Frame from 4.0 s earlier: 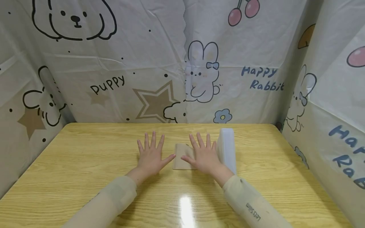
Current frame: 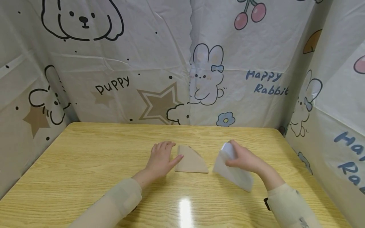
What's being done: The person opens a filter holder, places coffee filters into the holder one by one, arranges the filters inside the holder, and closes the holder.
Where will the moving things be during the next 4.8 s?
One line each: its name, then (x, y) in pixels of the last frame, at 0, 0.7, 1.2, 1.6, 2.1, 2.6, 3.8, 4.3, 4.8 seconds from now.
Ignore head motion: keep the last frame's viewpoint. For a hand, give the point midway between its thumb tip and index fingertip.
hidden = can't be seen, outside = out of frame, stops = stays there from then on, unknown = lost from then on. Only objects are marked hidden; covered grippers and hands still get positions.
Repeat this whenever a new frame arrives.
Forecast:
translucent white filter holder with hinged lid: (232, 169) (226, 174) (217, 176) (211, 173) (211, 173) (211, 174) (199, 172) (199, 172) (194, 172)
left hand: (175, 149) (189, 157) (194, 162) (195, 164) (195, 165) (194, 165) (181, 164) (184, 161) (177, 160)
right hand: (220, 153) (213, 164) (204, 166) (199, 164) (198, 165) (196, 162) (202, 156) (203, 155) (205, 154)

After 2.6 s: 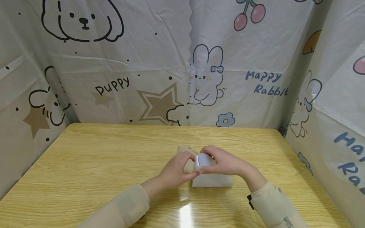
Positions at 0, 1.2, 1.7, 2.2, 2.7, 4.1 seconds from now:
translucent white filter holder with hinged lid: (210, 174) (199, 173) (198, 173) (193, 173) (190, 173) (179, 171)
left hand: (194, 166) (181, 165) (184, 161) (177, 161) (172, 160) (156, 157)
right hand: (196, 162) (202, 156) (203, 156) stops

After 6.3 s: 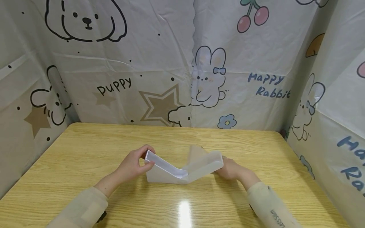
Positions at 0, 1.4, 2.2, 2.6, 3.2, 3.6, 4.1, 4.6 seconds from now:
translucent white filter holder with hinged lid: (177, 172) (177, 172) (176, 172) (177, 172) (181, 170) (183, 169) (185, 167) (187, 166)
stack of brown paper coffee filters: (200, 158) (223, 165) (222, 170) stops
brown paper coffee filter: hidden hidden (224, 161) (224, 152) (224, 136) (217, 127) (208, 125) (203, 127)
left hand: (152, 157) (152, 156) (152, 156) (153, 155) (157, 154) (160, 153) (163, 152) (166, 152)
right hand: (207, 163) (222, 157) (223, 157) (226, 149) (228, 134) (224, 126) (216, 123) (210, 125)

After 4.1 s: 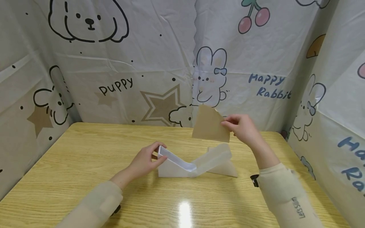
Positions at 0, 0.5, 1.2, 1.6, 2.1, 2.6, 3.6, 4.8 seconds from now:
brown paper coffee filter: (209, 125) (204, 127) (196, 132) (192, 136) (188, 142) (185, 146) (180, 155) (179, 158)
right hand: (217, 124) (211, 125) (203, 129) (198, 134) (193, 140) (191, 143) (185, 152) (182, 154)

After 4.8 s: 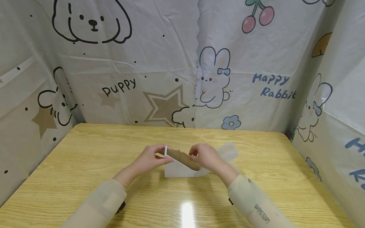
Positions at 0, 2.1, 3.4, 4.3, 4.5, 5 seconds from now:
brown paper coffee filter: hidden (231, 162) (232, 138) (229, 131) (227, 128) (216, 128)
right hand: (186, 155) (229, 153) (234, 134) (233, 127) (231, 125) (221, 126)

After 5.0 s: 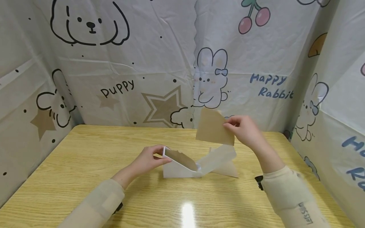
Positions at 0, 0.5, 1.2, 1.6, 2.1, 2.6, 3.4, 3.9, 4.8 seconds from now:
brown paper coffee filter: (214, 128) (203, 132) (194, 139) (191, 142) (185, 148) (183, 152) (180, 157) (180, 158) (179, 160)
right hand: (219, 126) (208, 129) (198, 136) (194, 139) (189, 144) (186, 149) (184, 155) (183, 157) (182, 161)

